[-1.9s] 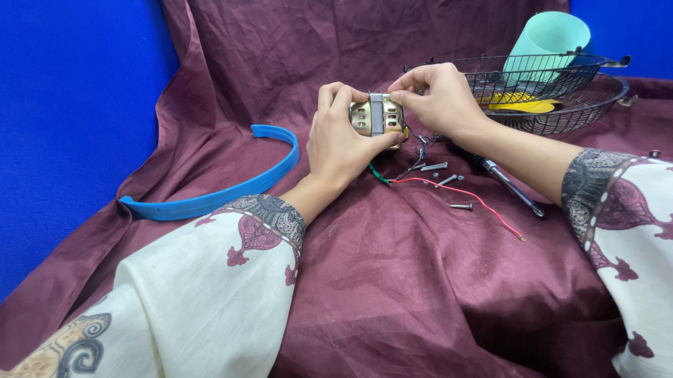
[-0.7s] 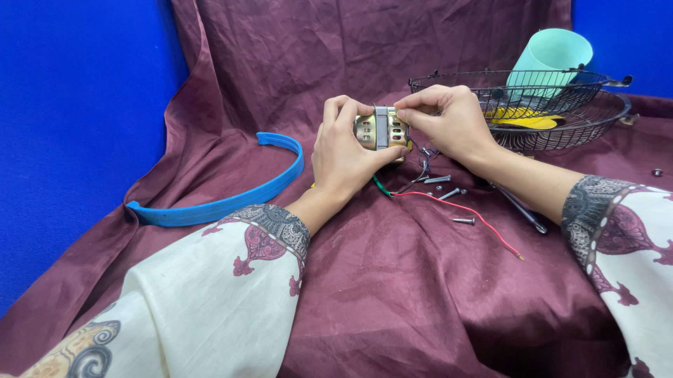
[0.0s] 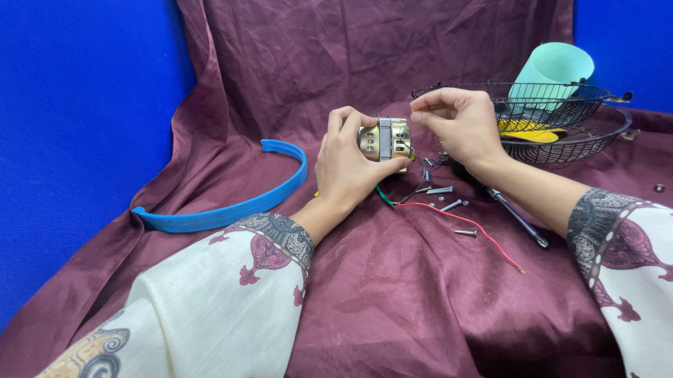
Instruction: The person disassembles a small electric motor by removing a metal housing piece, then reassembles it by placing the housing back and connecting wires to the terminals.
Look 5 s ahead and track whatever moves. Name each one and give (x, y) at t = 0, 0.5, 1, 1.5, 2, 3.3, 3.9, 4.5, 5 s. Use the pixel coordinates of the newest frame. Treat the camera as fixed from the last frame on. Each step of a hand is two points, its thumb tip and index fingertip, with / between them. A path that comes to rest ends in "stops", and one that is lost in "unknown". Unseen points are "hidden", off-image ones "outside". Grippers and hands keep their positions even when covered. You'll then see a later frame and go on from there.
right hand: (416, 115)/(414, 106) (407, 118)/(412, 104) (405, 125)/(402, 113) (405, 120)/(397, 110) (406, 122)/(399, 115) (404, 121)/(399, 122) (403, 121)/(404, 114) (403, 119)/(402, 109) (405, 124)/(410, 104)

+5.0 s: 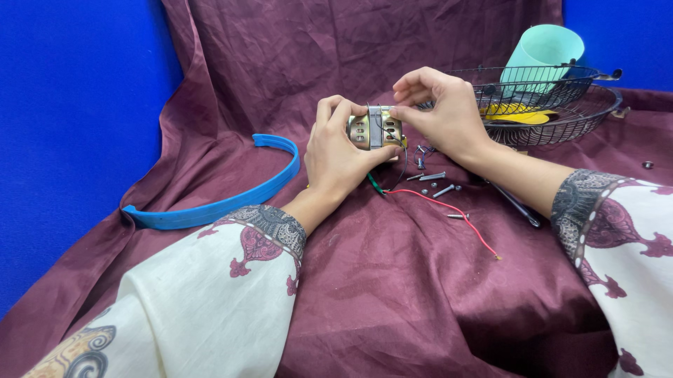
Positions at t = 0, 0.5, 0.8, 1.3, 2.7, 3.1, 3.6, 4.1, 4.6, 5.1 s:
right hand: (394, 110)/(398, 90) (392, 113)/(391, 104) (393, 111)/(390, 104) (388, 105)/(390, 99) (394, 104)/(386, 96) (391, 106)/(386, 97) (396, 106)/(394, 103) (396, 108)/(389, 104) (393, 107)/(390, 101) (408, 105)/(402, 98)

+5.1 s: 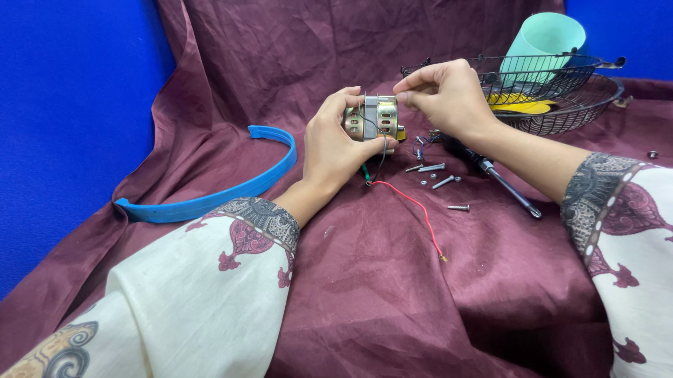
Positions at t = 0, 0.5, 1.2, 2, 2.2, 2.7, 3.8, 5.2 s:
small brass electric motor with wires: (370, 121) (370, 125) (371, 127) (371, 131) (372, 131) (373, 132) stops
left hand: (394, 141)/(359, 100) (390, 148)/(355, 104) (387, 137)/(361, 109) (380, 123)/(363, 111) (381, 123)/(364, 111) (379, 124)/(367, 109) (380, 126)/(368, 110) (363, 119)/(387, 103)
right hand: (406, 96)/(400, 88) (390, 105)/(388, 101) (396, 102)/(393, 98) (391, 106)/(407, 84) (388, 104)/(407, 82) (385, 106)/(397, 93) (399, 107)/(403, 75) (395, 111)/(400, 91)

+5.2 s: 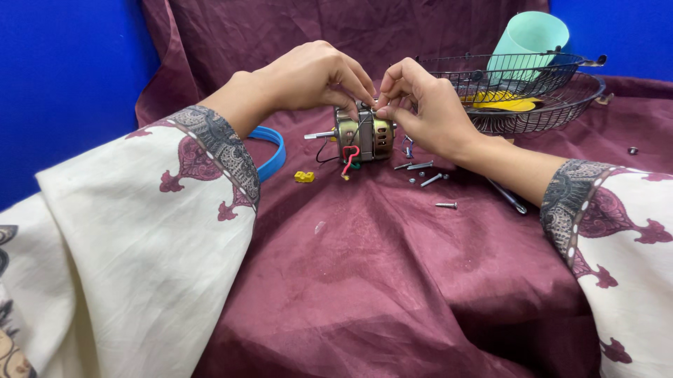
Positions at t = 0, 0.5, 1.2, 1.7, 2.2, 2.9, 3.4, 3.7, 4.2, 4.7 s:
left hand: (350, 118)/(374, 102) (351, 111)/(372, 106) (350, 112)/(368, 114) (350, 115)/(371, 116) stops
right hand: (382, 110)/(387, 91) (380, 109)/(393, 86) (385, 112)/(393, 82) (382, 110)/(394, 82) (381, 110)/(389, 85) (383, 116)/(393, 90) (382, 116)/(376, 106) (386, 115)/(381, 109) (382, 120)/(380, 112) (384, 113)/(400, 92)

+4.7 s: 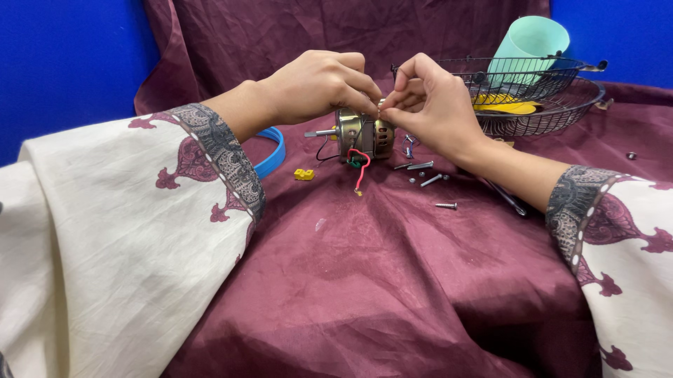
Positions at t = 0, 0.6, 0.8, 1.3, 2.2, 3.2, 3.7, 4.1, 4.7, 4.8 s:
left hand: (353, 112)/(379, 115) (358, 104)/(364, 100) (352, 104)/(359, 95) (391, 137)/(359, 88) (378, 120)/(344, 86) (369, 121)/(348, 100) (368, 123)/(348, 101) (368, 122)/(348, 100) stops
right hand: (387, 110)/(404, 89) (383, 113)/(389, 95) (385, 114)/(380, 99) (387, 112)/(392, 89) (384, 105)/(387, 69) (386, 114)/(383, 97) (387, 109)/(386, 98) (386, 104)/(387, 95) (382, 161)/(384, 157) (390, 162)/(391, 157)

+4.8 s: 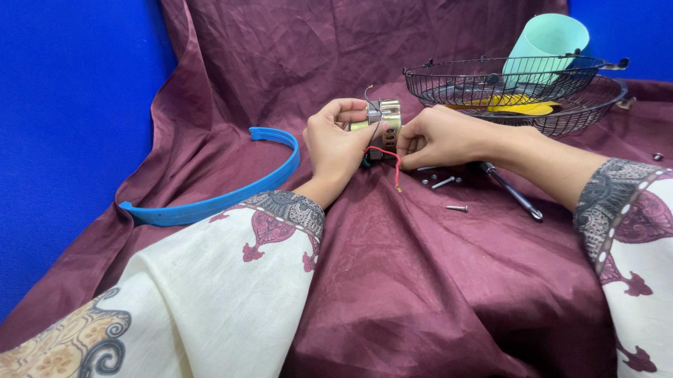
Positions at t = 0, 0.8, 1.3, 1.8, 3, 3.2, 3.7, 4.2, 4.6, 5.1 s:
right hand: (407, 166)/(408, 161) (391, 120)/(392, 110) (389, 119)/(388, 111) (392, 118)/(388, 107) (394, 120)/(389, 109) (394, 119)/(390, 109) (393, 121)/(393, 110) (392, 124)/(397, 114) (395, 120)/(401, 111) (396, 109)/(401, 105)

